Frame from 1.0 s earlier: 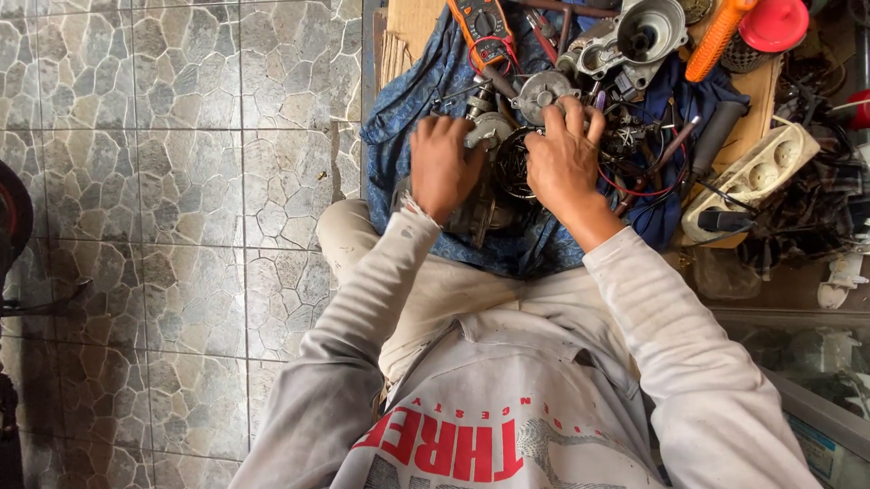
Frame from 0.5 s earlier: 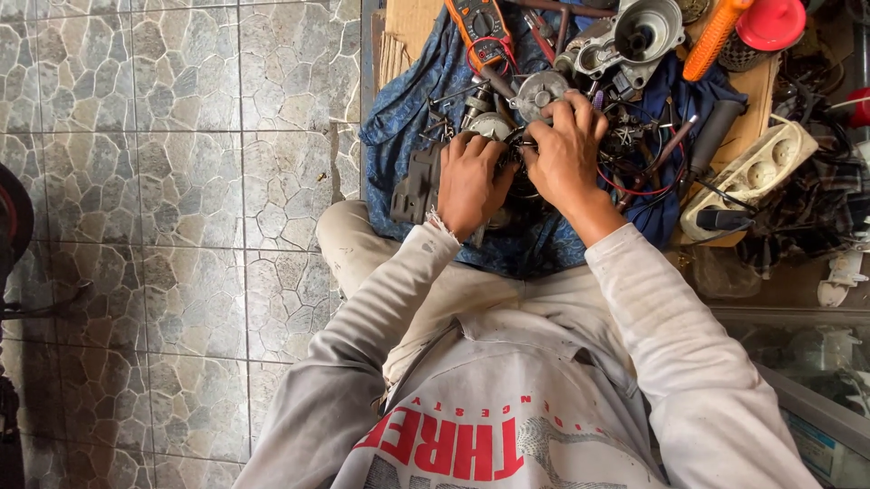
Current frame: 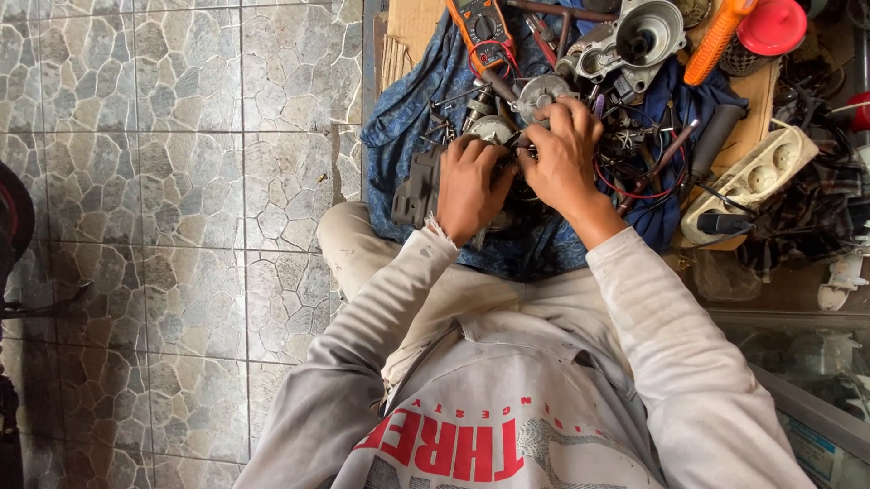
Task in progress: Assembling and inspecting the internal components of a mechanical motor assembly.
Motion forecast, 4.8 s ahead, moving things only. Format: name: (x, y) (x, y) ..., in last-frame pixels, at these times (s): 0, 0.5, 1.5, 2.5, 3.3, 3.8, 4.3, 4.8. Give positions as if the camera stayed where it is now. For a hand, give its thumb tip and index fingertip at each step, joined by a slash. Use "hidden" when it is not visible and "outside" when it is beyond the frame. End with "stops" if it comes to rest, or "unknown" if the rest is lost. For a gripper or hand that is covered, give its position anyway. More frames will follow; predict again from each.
left hand: (516, 170)/(505, 154) outside (512, 218)/(507, 209) (491, 144)/(484, 136) (536, 166)/(541, 145) (534, 167)/(533, 142) (482, 127)/(470, 121) (492, 148)/(490, 136)
right hand: (520, 150)/(528, 147) (524, 150)/(530, 150) (478, 110)/(478, 101) (558, 157)/(552, 145) (558, 159)/(556, 145) (554, 146)/(559, 142) (553, 146)/(555, 135) (537, 154)/(531, 153)

